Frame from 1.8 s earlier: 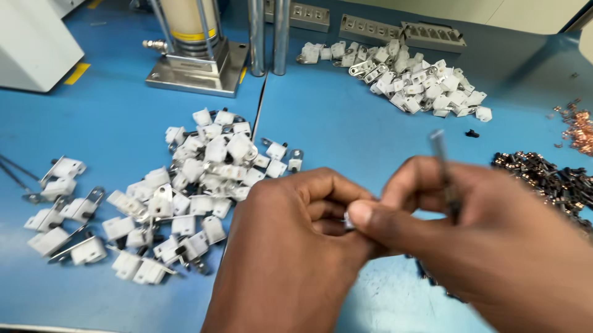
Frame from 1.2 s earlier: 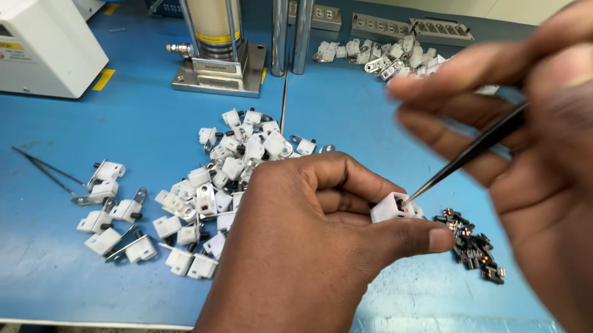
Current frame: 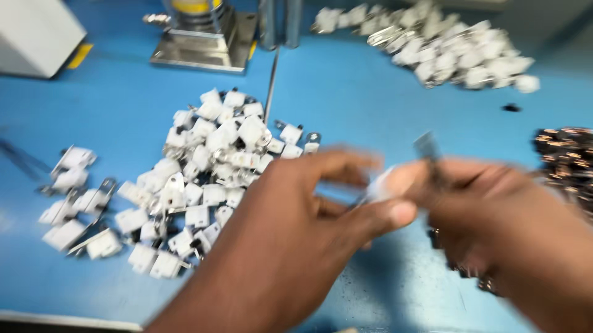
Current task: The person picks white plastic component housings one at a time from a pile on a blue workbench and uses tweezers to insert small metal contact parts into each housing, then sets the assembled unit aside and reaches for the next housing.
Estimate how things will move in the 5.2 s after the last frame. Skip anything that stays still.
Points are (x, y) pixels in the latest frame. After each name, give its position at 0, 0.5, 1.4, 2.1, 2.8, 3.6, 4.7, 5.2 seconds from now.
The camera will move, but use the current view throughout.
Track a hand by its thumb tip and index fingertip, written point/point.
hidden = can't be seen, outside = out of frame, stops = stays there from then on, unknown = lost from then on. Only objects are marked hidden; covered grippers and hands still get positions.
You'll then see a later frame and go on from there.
dark metal tweezers: (434, 171) (467, 217) (494, 139) (487, 118) (529, 74) (479, 217) (499, 167) (541, 114)
white plastic housing: (381, 187) (293, 253) (418, 164) (344, 212) (201, 94) (162, 115) stops
white plastic housing: hidden hidden hidden hidden hidden (336, 232) (459, 229) (482, 197)
black and copper contact: hidden hidden (428, 157) (384, 200) hidden hidden hidden hidden
left hand: (391, 218)/(366, 181) (316, 279)/(321, 254) (454, 185)/(442, 176) (391, 237)/(389, 215) (219, 109)/(206, 106) (358, 250)/(354, 239) (505, 248)/(477, 224) (518, 235)/(482, 219)
right hand: (431, 191)/(427, 196) (435, 242)/(471, 248) (451, 148)/(444, 152) outside/(530, 68) (488, 98)/(502, 90) (461, 238)/(469, 228) (471, 199)/(488, 205) outside/(531, 58)

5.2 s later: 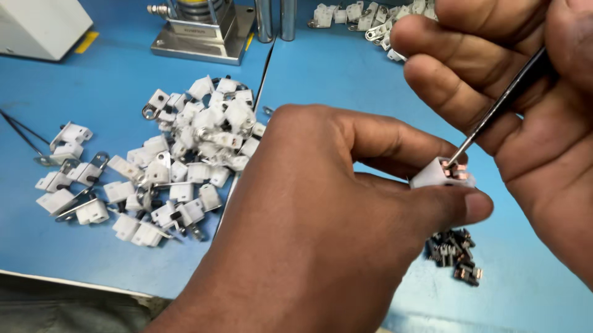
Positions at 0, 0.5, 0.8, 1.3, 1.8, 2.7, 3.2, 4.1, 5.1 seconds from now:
dark metal tweezers: (505, 100) (325, 134) (386, 118) (523, 77) (485, 109) (461, 154) (541, 168) (437, 45) (470, 159)
white plastic housing: (439, 176) (298, 191) (295, 177) (242, 132) hidden hidden hidden hidden hidden
white plastic housing: hidden hidden hidden hidden (427, 151) (303, 261) (357, 243) hidden hidden
white plastic housing: hidden hidden hidden hidden hidden hidden hidden (424, 64) (376, 204)
black and copper contact: (454, 170) (307, 184) hidden hidden hidden hidden hidden hidden hidden
left hand: (467, 210)/(442, 200) (302, 230)/(322, 208) (294, 218)/(317, 194) (268, 135)/(257, 130) (424, 152)/(402, 128) (321, 304)/(331, 266) (381, 282)/(377, 259) (199, 108)/(170, 118) (394, 234)/(378, 211)

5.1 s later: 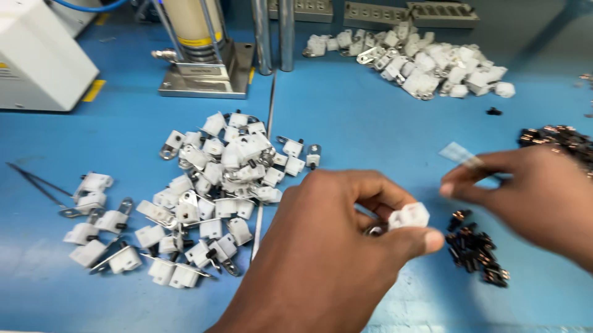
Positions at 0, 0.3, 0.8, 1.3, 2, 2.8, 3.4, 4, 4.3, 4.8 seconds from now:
dark metal tweezers: (473, 164) (541, 124) (530, 146) (511, 125) (440, 59) (508, 188) outside (572, 170) (504, 157) (451, 77)
white plastic housing: (406, 218) (423, 173) (391, 189) (407, 193) (286, 142) hidden hidden hidden hidden hidden
white plastic housing: hidden hidden hidden hidden hidden (392, 266) (445, 213) (402, 239) (421, 224) (264, 162)
black and copper contact: hidden (435, 162) (407, 184) (432, 188) hidden hidden hidden hidden hidden hidden
black and copper contact: hidden hidden hidden hidden hidden hidden (469, 168) (408, 233) (433, 216) hidden
left hand: (430, 245)/(406, 224) (464, 187)/(441, 165) (419, 213)/(404, 199) (437, 218)/(426, 200) (311, 153)/(293, 161) (409, 287)/(392, 260) (482, 246)/(446, 214) (446, 275)/(421, 241) (458, 261)/(438, 245) (287, 175)/(273, 170)
right hand: (447, 187)/(451, 181) (483, 153)/(465, 158) (498, 65)/(466, 80) outside/(536, 39) (429, 86)/(438, 79) (462, 211)/(461, 198) (513, 168)/(486, 162) (579, 37)/(507, 49) (547, 103)/(502, 97) (445, 91)/(446, 89)

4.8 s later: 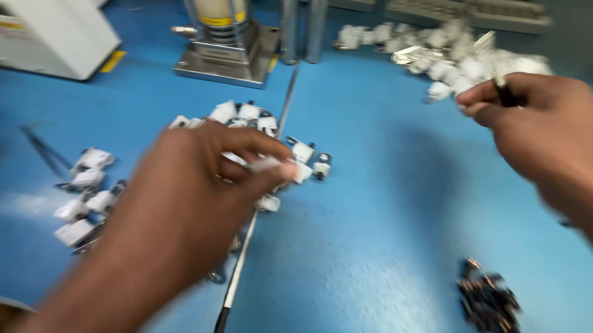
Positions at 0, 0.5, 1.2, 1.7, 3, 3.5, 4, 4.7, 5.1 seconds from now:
dark metal tweezers: (504, 93) (468, 135) (536, 212) outside (528, 151) (527, 87) (487, 299) (562, 269) outside
white plastic housing: hidden (414, 148) (330, 309) (389, 285) (422, 205) hidden hidden hidden hidden
white plastic housing: hidden hidden hidden hidden hidden (510, 97) (432, 306) outside (541, 262)
black and copper contact: hidden hidden (463, 210) (464, 231) hidden hidden hidden hidden hidden
left hand: (289, 186)/(276, 175) (396, 175)/(368, 165) outside/(363, 323) outside/(404, 305) (440, 213)/(447, 186) (242, 108)/(209, 130) (455, 328)/(432, 319) outside outside/(553, 270)
right hand: (494, 109)/(495, 106) (433, 161)/(430, 149) (469, 219)/(468, 218) (479, 264)/(501, 236) (506, 160)/(492, 160) (505, 94)/(525, 102) outside/(453, 312) (521, 283)/(528, 269) (583, 246)/outside

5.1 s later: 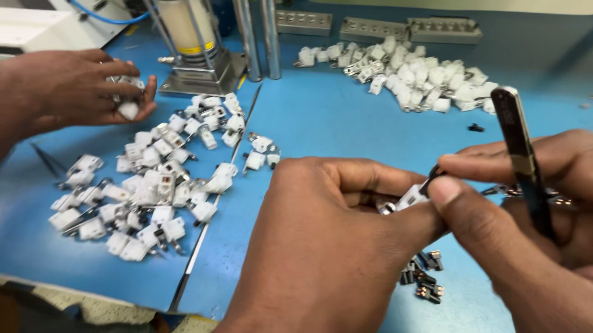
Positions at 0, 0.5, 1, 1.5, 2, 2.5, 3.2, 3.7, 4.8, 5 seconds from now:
dark metal tweezers: (525, 166) (472, 194) (491, 176) (285, 145) (424, 93) (443, 128) (433, 136) (420, 146) (328, 101) (472, 129)
white plastic housing: (410, 198) (335, 201) (267, 246) (321, 192) (178, 153) hidden hidden hidden hidden hidden
white plastic housing: hidden hidden hidden hidden hidden (370, 166) (300, 221) (256, 209) (316, 185) (284, 169)
black and copper contact: (432, 179) (381, 175) (284, 241) (339, 185) hidden hidden hidden hidden hidden hidden
black and copper contact: hidden hidden hidden hidden hidden hidden (440, 189) (324, 185) hidden hidden
left hand: (443, 208)/(427, 206) (357, 207)/(359, 199) (266, 290)/(288, 252) (321, 215)/(324, 208) (185, 157)/(176, 158) (351, 169)/(350, 153) (303, 252)/(311, 236) (251, 242)/(269, 220) (324, 208)/(326, 196) (300, 170)/(298, 168)
right hand: (452, 188)/(471, 159) (414, 215)/(424, 197) (501, 91)/(453, 85) (185, 78)/(242, 84) (406, 106)/(429, 104) (405, 172)/(406, 159) (420, 196)/(421, 191) (338, 190)/(355, 178) (300, 90)/(300, 101) (468, 125)/(464, 117)

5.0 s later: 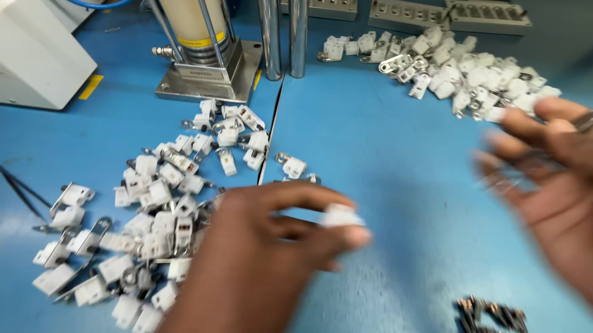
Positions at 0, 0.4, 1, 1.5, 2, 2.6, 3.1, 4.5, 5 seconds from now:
dark metal tweezers: (547, 153) (548, 215) (549, 290) (574, 274) outside outside (564, 161) (565, 255) outside
white plastic housing: hidden (514, 118) outside outside outside outside (348, 228) hidden hidden
black and copper contact: hidden hidden hidden (534, 287) (487, 280) outside hidden hidden hidden
left hand: (369, 226)/(353, 210) (232, 172)/(214, 148) outside outside outside outside (394, 234)/(377, 238) outside outside
right hand: (544, 148)/(535, 136) (503, 124)/(513, 125) (528, 314)/(530, 292) (549, 314)/(558, 301) (525, 324)/(528, 272) outside (568, 107)/(551, 96) (505, 271)/(515, 269) (559, 289)/(504, 270)

